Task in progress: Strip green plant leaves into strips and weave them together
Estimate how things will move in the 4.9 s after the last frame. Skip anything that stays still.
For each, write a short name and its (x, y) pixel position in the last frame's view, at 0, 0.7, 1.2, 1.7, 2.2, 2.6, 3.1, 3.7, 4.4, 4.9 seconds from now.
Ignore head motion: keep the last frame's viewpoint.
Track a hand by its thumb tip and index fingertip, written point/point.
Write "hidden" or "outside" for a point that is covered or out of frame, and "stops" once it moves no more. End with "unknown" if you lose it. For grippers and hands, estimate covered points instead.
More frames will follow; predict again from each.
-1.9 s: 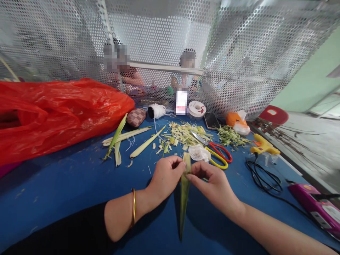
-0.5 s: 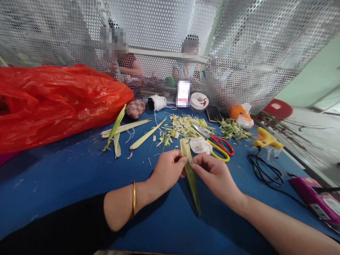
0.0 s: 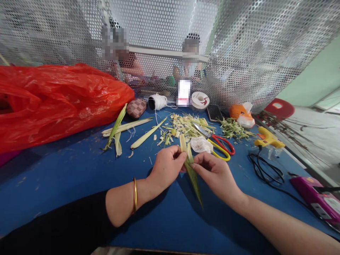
long green leaf: (191, 172) (191, 164) (187, 158) (182, 151) (178, 148) (170, 178) stops
thin green leaf strip: hidden hidden hidden (191, 173) (241, 133) (195, 147) (182, 142) (179, 140) (184, 136) (190, 142)
left hand: (186, 155)/(186, 161) (189, 155)/(190, 162) (187, 150)/(186, 157) (182, 145)/(181, 153) (178, 142)/(176, 149) (182, 162)/(172, 165) (183, 139)/(181, 147) (183, 140)/(181, 145) (170, 128)/(168, 134) (177, 135)/(175, 141)
right hand: (192, 164)/(195, 168) (193, 162)/(197, 168) (190, 164)/(194, 166) (199, 161)/(200, 165) (213, 161)/(215, 167) (199, 155)/(201, 163) (196, 158)/(196, 161) (198, 157)/(199, 162) (209, 147)/(211, 149) (208, 147)/(206, 148)

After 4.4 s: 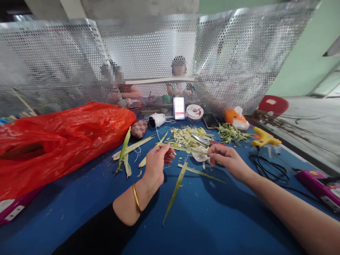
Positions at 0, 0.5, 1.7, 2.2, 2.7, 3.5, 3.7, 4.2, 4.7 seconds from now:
long green leaf: (176, 191) (176, 191) (172, 186) (187, 179) (198, 191) (200, 186) (203, 185) (200, 177) (200, 178)
thin green leaf strip: (185, 149) (191, 154) (213, 150) hidden hidden hidden hidden hidden hidden
left hand: (172, 144)/(171, 150) (178, 150)/(178, 155) (181, 171)/(179, 174) (192, 162)/(185, 164) (205, 178)/(197, 174) (200, 173)/(198, 177) stops
right hand: (208, 156)/(211, 158) (207, 156)/(206, 157) (219, 152)/(223, 157) (214, 147)/(213, 147) (199, 166)/(206, 171) (196, 172)/(202, 173) (197, 172)/(202, 176) (198, 176)/(202, 178) (198, 172)/(203, 177)

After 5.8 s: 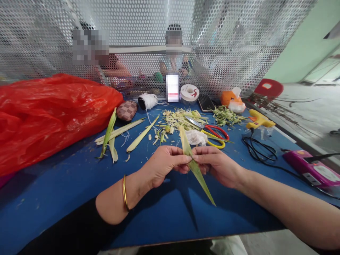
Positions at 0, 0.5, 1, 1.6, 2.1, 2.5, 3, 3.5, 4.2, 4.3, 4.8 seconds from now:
long green leaf: (193, 166) (195, 165) (193, 161) (191, 163) (189, 162) (181, 158) (175, 156) (174, 152) (185, 160) (187, 161) (191, 162)
thin green leaf strip: hidden hidden hidden hidden hidden hidden (219, 178) (235, 155) (209, 134) (210, 135) (217, 140)
left hand: (193, 159)/(192, 160) (194, 158)/(193, 159) (195, 158)/(194, 159) (190, 157)/(185, 157) (189, 153)/(189, 154) (179, 150)/(183, 149) (174, 146)/(178, 146) (177, 144)/(176, 144) (184, 150)/(183, 150) (186, 151)/(184, 152) (190, 154)/(189, 156)
right hand: (191, 158)/(192, 162) (193, 156)/(194, 161) (194, 153)/(195, 158) (196, 153)/(198, 157) (190, 154)/(194, 161) (190, 158)/(194, 166) (203, 162)/(208, 168) (225, 149)/(230, 156) (214, 132)/(214, 135) (205, 137)/(205, 140) (188, 158)/(192, 159)

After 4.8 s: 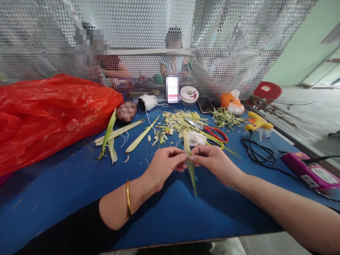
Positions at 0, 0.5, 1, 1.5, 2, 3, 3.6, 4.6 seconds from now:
long green leaf: (190, 163) (191, 167) (190, 167) (184, 159) (177, 151) (170, 144) (174, 146) (153, 127)
thin green leaf strip: hidden hidden hidden hidden (197, 150) (221, 127) hidden hidden
bunch of green leaf strips: hidden hidden hidden hidden hidden (211, 136) (207, 134) (198, 154)
left hand: (189, 155)/(188, 158) (192, 156)/(190, 161) (191, 155)/(189, 159) (181, 151)/(180, 155) (174, 145)/(173, 148) (173, 140)/(169, 142) (177, 145)/(174, 147) (154, 126)/(152, 126)
right hand: (187, 159)/(191, 160) (188, 160)/(191, 165) (189, 156)/(191, 162) (196, 157)/(196, 160) (205, 156)/(205, 160) (223, 128)/(224, 133) (216, 138)/(213, 140) (199, 162)/(202, 161)

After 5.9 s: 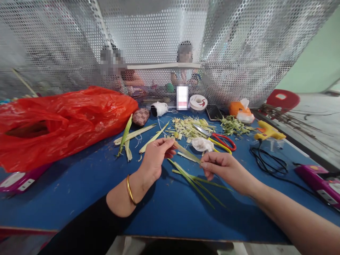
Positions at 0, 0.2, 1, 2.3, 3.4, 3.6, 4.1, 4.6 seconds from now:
narrow pale green leaf strip: (187, 157) (187, 157) (199, 161) hidden hidden hidden hidden hidden
bunch of green leaf strips: (194, 181) (194, 181) (200, 185) (205, 160) (214, 149) (203, 150) (204, 153) (200, 154)
left hand: (176, 140)/(176, 145) (176, 139)/(178, 144) (195, 185)/(194, 175) (195, 163)/(195, 163) (183, 142)/(195, 155) (178, 142)/(194, 156) (196, 162)/(198, 159) (200, 175)/(199, 177)
right hand: (198, 165)/(205, 171) (201, 161)/(206, 166) (216, 167)/(214, 168) (211, 163)/(208, 162) (214, 142)/(213, 145) (199, 147)/(199, 149) (198, 156)/(198, 159) (195, 162)/(194, 163)

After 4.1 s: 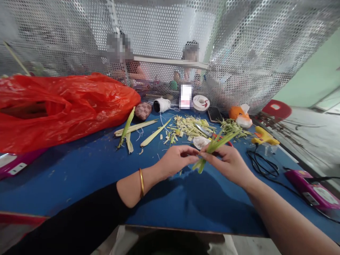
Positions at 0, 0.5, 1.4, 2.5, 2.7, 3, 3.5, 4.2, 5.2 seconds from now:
bunch of green leaf strips: (209, 149) (203, 150) (201, 149) (187, 170) (186, 173) (188, 174) (190, 174) (183, 158) (200, 154)
left hand: (198, 158)/(200, 156) (201, 171)/(199, 173) (201, 173)/(194, 171) (199, 150)/(200, 156) (204, 156)/(201, 165) (206, 160)/(204, 169) (204, 160)/(203, 165) (180, 135)/(183, 136) (200, 157)/(197, 162)
right hand: (202, 153)/(201, 156) (198, 159)/(196, 159) (196, 160)/(198, 165) (192, 169)/(191, 168) (201, 157)/(199, 155) (202, 156)/(202, 159) (202, 157)/(202, 158) (186, 172)/(176, 170) (200, 155)/(199, 153)

